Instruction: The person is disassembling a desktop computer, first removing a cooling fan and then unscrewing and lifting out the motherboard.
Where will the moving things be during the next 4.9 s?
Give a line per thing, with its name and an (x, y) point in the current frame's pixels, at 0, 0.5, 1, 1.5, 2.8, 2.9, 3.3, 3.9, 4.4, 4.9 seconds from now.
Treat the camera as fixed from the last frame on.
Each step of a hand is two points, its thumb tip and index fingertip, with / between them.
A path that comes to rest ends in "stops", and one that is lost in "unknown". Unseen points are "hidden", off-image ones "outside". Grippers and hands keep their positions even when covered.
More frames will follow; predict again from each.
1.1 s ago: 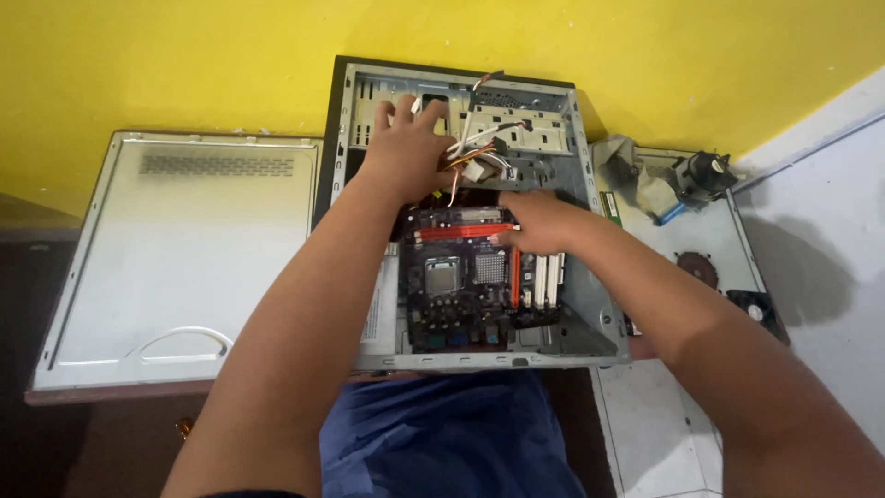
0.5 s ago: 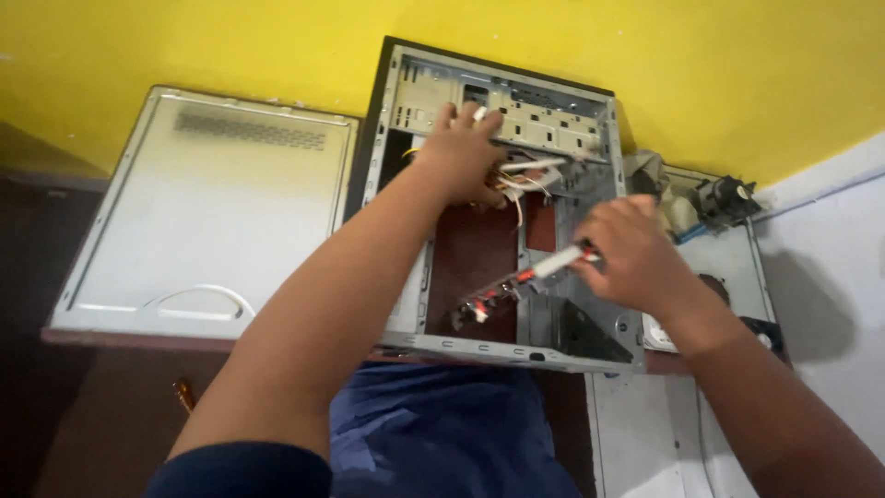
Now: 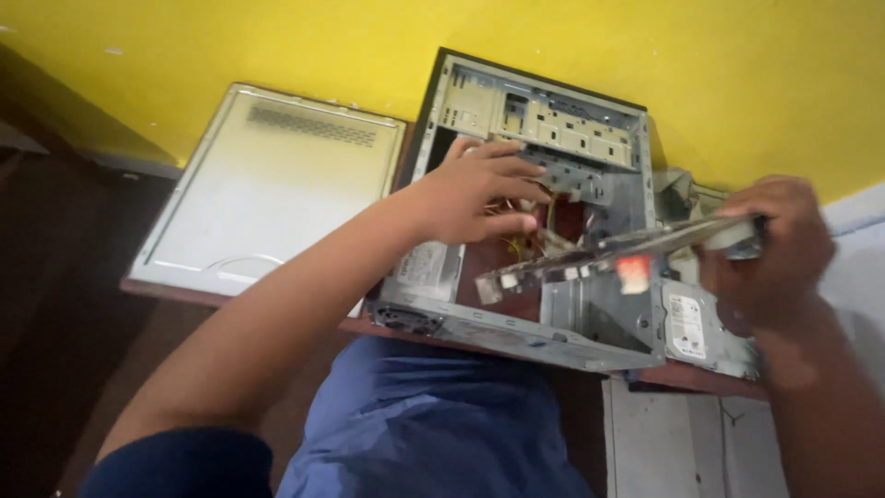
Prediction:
motherboard with red slots: (619, 257) (562, 164) (276, 235) (293, 187) (328, 170) stops
bundle of colored power cables: (532, 228) (516, 221) (499, 213) stops
left hand: (531, 224)/(539, 200) (389, 305)/(420, 202) (134, 245)/(171, 242) (221, 154)/(239, 161) (318, 307)/(305, 284) (322, 305)/(314, 288) (334, 294)/(329, 287) (330, 244)/(327, 238) (332, 204)/(327, 202) (326, 194)/(321, 194)
right hand: (702, 222)/(734, 210) (630, 183)/(633, 172) (379, 295)/(379, 188) (524, 273)/(534, 188) (500, 290)/(495, 245) (500, 288)/(493, 247) (493, 286)/(484, 252) (494, 293)/(488, 261) (495, 297)/(488, 265) (494, 299)/(488, 270)

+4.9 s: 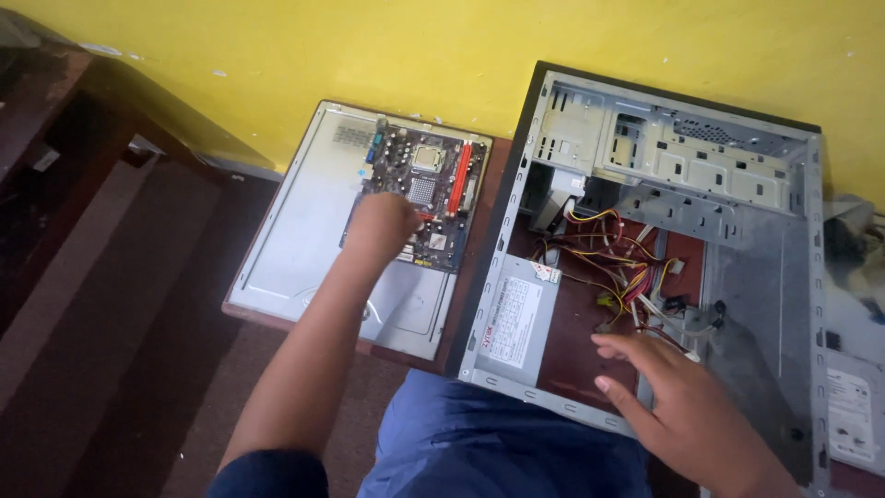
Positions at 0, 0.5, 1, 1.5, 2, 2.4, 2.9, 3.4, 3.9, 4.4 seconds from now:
motherboard with red slots: (416, 194) (416, 194) (416, 194) (416, 194) (416, 194) (416, 194) (407, 188) (401, 196) (360, 237) (358, 236)
left hand: (412, 225)/(407, 223) (415, 229)/(399, 230) (426, 224)/(405, 228) (416, 219)/(410, 220) (410, 217)/(409, 221) (414, 215)/(407, 215) (392, 205)/(334, 190) (371, 221)/(334, 200) (314, 249)/(281, 270) (307, 241)/(290, 263)
right hand: (607, 386)/(599, 345) (605, 392)/(597, 347) (605, 375)/(597, 333) (612, 364)/(607, 323) (609, 371)/(605, 331) (606, 372)/(601, 332) (599, 376)/(592, 333) (602, 375)/(595, 331) (601, 375)/(595, 335) (596, 377)/(585, 337)

